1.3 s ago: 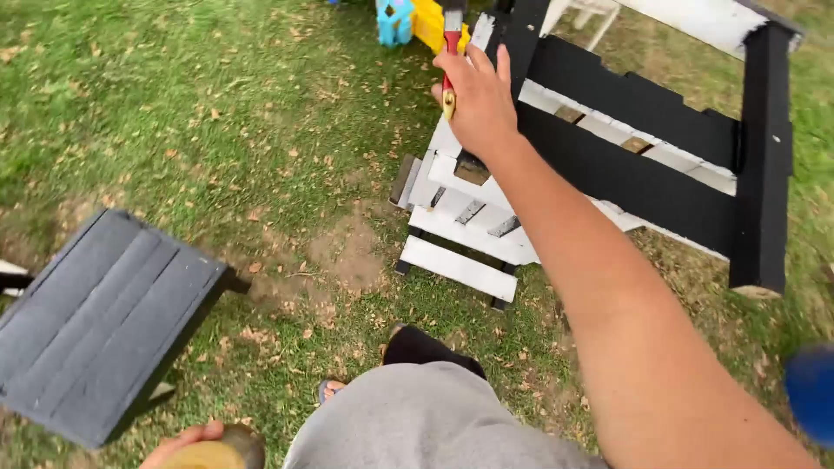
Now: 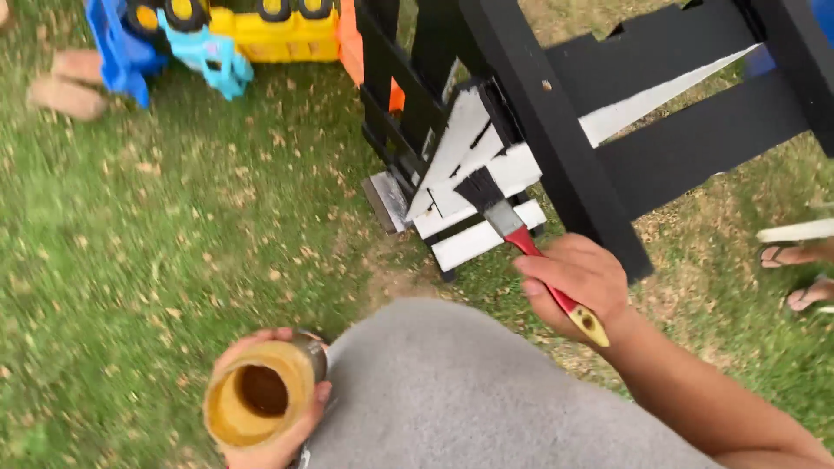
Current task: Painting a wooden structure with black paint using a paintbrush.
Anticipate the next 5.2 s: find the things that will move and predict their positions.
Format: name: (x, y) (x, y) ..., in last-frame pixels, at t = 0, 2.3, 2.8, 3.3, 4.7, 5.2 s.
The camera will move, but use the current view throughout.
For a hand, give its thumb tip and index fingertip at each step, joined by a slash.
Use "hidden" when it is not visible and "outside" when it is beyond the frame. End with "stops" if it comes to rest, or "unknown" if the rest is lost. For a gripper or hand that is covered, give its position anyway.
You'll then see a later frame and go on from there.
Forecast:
red-handled paintbrush: (524, 244) (365, 368) (328, 273) (280, 151) outside outside
yellow-stained glass jar: (267, 388) outside outside outside outside outside
left hand: (325, 391)/(266, 337) outside outside outside outside outside
right hand: (530, 282)/(521, 265) (409, 359)/(430, 353) unknown

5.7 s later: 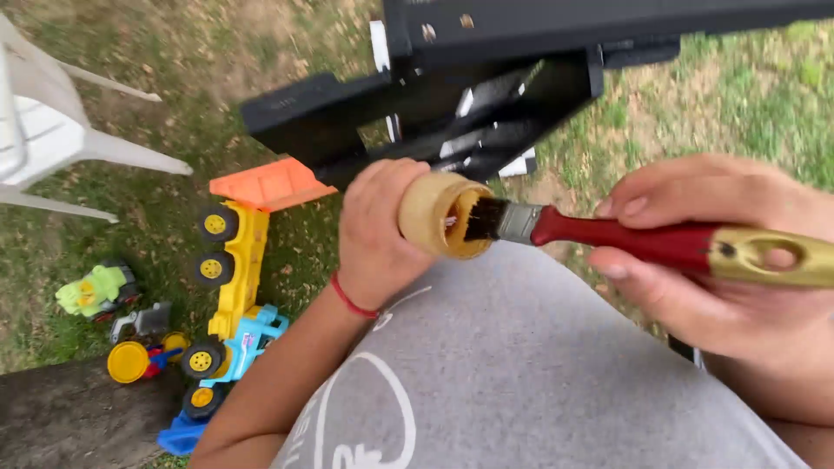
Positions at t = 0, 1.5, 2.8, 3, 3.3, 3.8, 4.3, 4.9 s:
red-handled paintbrush: (599, 232) (545, 240) (585, 256) (580, 251) (589, 239) (601, 204) (594, 170) (583, 129)
yellow-stained glass jar: (444, 215) (466, 226) (468, 214) (462, 209) (460, 205) (438, 187) (450, 193) (413, 173)
left hand: (457, 221)/(428, 173) (473, 225)/(446, 176) (485, 218)/(460, 167) (491, 228)/(462, 168) (491, 223)/(460, 166) (478, 212)/(429, 146) (468, 203)/(433, 149) (449, 197)/(408, 140)
right hand: (603, 263)/(635, 214) (517, 266)/(543, 224) (654, 303)/(639, 312) (651, 299)/(631, 284) (629, 267)/(639, 253) (656, 226)/(658, 200) (654, 141)/(625, 159) (618, 135)/(614, 117)

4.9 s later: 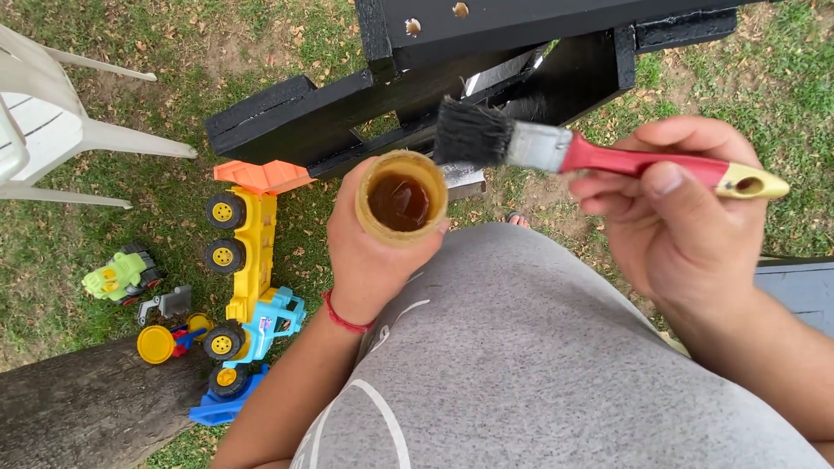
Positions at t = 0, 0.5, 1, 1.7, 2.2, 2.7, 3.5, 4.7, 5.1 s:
red-handled paintbrush: (599, 158) (486, 108) (484, 150) (450, 129) (590, 88) (535, 106) (676, 117) (456, 137) (490, 144)
yellow-stained glass jar: (401, 198) (352, 239) (292, 271) (176, 313) (209, 303) (299, 322) (205, 308) (211, 316) (203, 317)
left hand: (444, 222)/(394, 161) (404, 252)/(344, 202) (349, 283)/(290, 226) (239, 326)/(186, 270) (278, 314)/(229, 260) (363, 333)/(312, 265) (273, 331)/(238, 248) (283, 337)/(244, 257) (276, 338)/(233, 261)
right hand: (644, 168)/(640, 144) (504, 137)/(513, 119) (493, 176)/(501, 164) (448, 159)/(453, 141) (576, 128)/(588, 116) (525, 145)/(535, 123) (658, 136)/(666, 119) (471, 160)/(462, 148) (492, 176)/(490, 159)

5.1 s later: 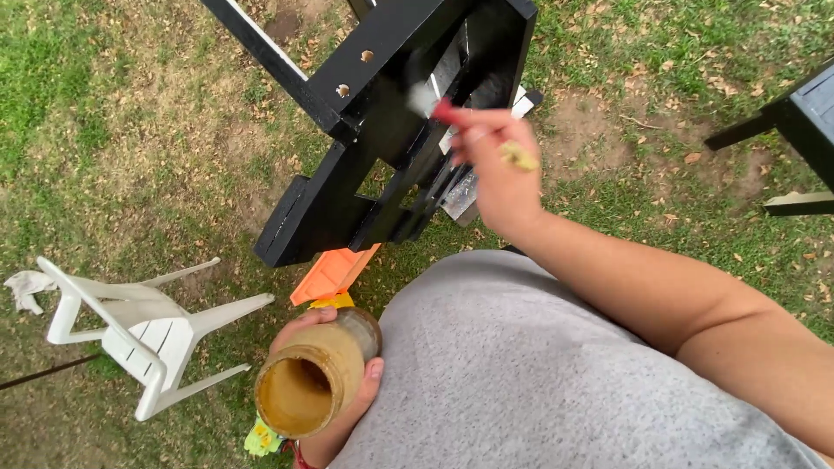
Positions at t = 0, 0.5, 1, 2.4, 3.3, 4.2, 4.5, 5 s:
red-handled paintbrush: (452, 115) (416, 130) (421, 126) (497, 48) (542, 23) (472, 105) outside outside
yellow-stained glass jar: (317, 371) (328, 372) (354, 372) (321, 362) (325, 349) (329, 358) (331, 353) (328, 338)
left hand: (380, 362)/(316, 318) (391, 354)/(322, 317) (411, 350)/(337, 318) (382, 358)/(319, 308) (383, 347)/(326, 294) (387, 351)/(328, 302) (389, 356)/(330, 303) (382, 342)/(336, 297)
right hand: (471, 138)/(459, 125) (440, 147)/(431, 143) (444, 143)/(432, 138) (511, 82)/(499, 77) (548, 61)/(537, 56) (492, 101)/(478, 101) (549, 20)/outside outside

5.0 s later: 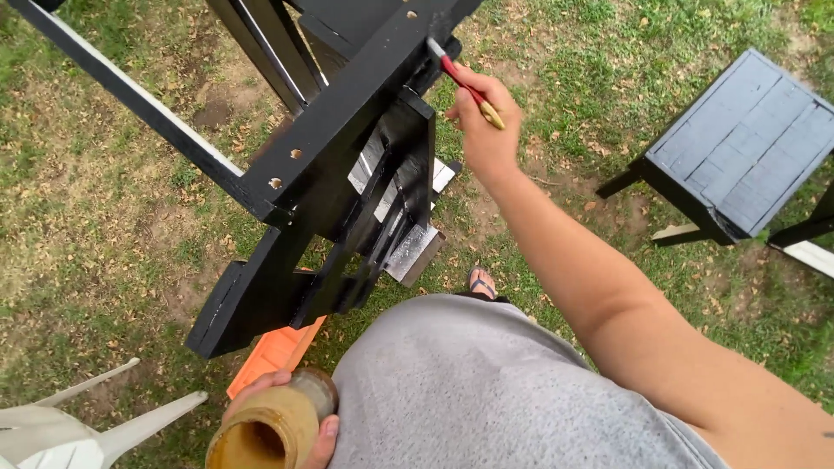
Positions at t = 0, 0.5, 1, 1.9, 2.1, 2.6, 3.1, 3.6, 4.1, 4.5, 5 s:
red-handled paintbrush: (456, 73) (407, 173) (511, 43) (496, 78) (410, 148) (478, 64) (443, 85) (437, 116) (521, 69) (427, 156) (554, 28)
yellow-stained glass jar: (274, 423) (270, 407) (258, 416) (260, 424) (264, 422) (263, 423) (263, 422) (261, 425) (259, 428) (260, 420) (264, 418)
left hand: (333, 417)/(281, 377) (330, 407)/(273, 359) (320, 420)/(248, 370) (324, 419)/(258, 374) (328, 417)/(261, 370) (325, 419)/(261, 371) (325, 417)/(261, 369) (323, 419)/(266, 374) (322, 422)/(264, 378) (322, 420)/(265, 370) (325, 420)/(268, 368)
right hand: (467, 86)/(463, 65) (423, 171)/(408, 159) (515, 63)/(512, 48) (503, 93)/(502, 76) (433, 147)/(422, 139) (497, 68)/(487, 64) (458, 83)/(453, 80) (459, 97)/(452, 105) (538, 73)/(532, 76) (433, 156)/(421, 150) (551, 37)/(546, 22)

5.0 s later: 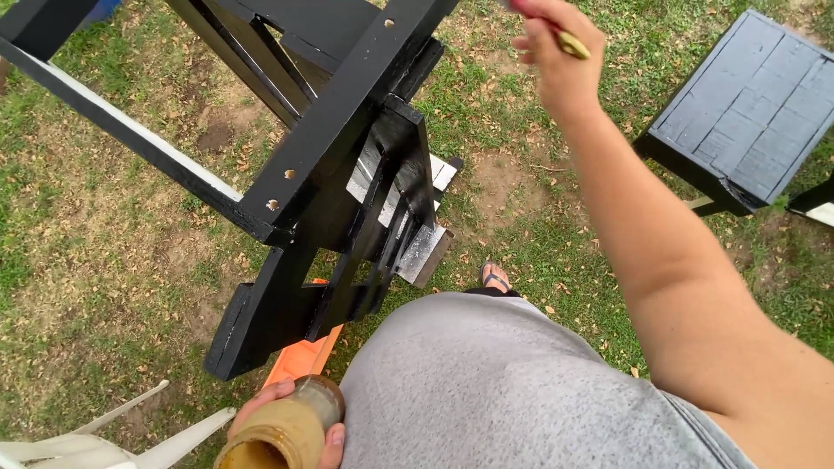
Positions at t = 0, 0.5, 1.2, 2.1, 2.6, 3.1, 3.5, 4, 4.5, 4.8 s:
red-handled paintbrush: (532, 13) (463, 51) (474, 32) (471, 37) (468, 44) (480, 13) outside (492, 22) outside (504, 55)
yellow-stained glass jar: (283, 431) (290, 422) (372, 353) (430, 296) (453, 271) (467, 269) (464, 263) (448, 271) stops
left hand: (342, 428)/(283, 381) (344, 424)/(287, 384) (421, 356)/(347, 325) (482, 301)/(405, 269) (507, 281)/(434, 237) (519, 275)/(452, 232) (516, 264)/(450, 221) (503, 272)/(435, 231) (509, 261)/(442, 225) (507, 260)/(441, 224)
right hand: (530, 23)/(523, 8) (466, 69)/(459, 57) (475, 56)/(472, 47) (474, 57)/(469, 44) (480, 74)/(470, 66) (501, 36)/(488, 32) outside (495, 36)/(497, 20) (501, 19)/(495, 19) (520, 61)/(509, 60)

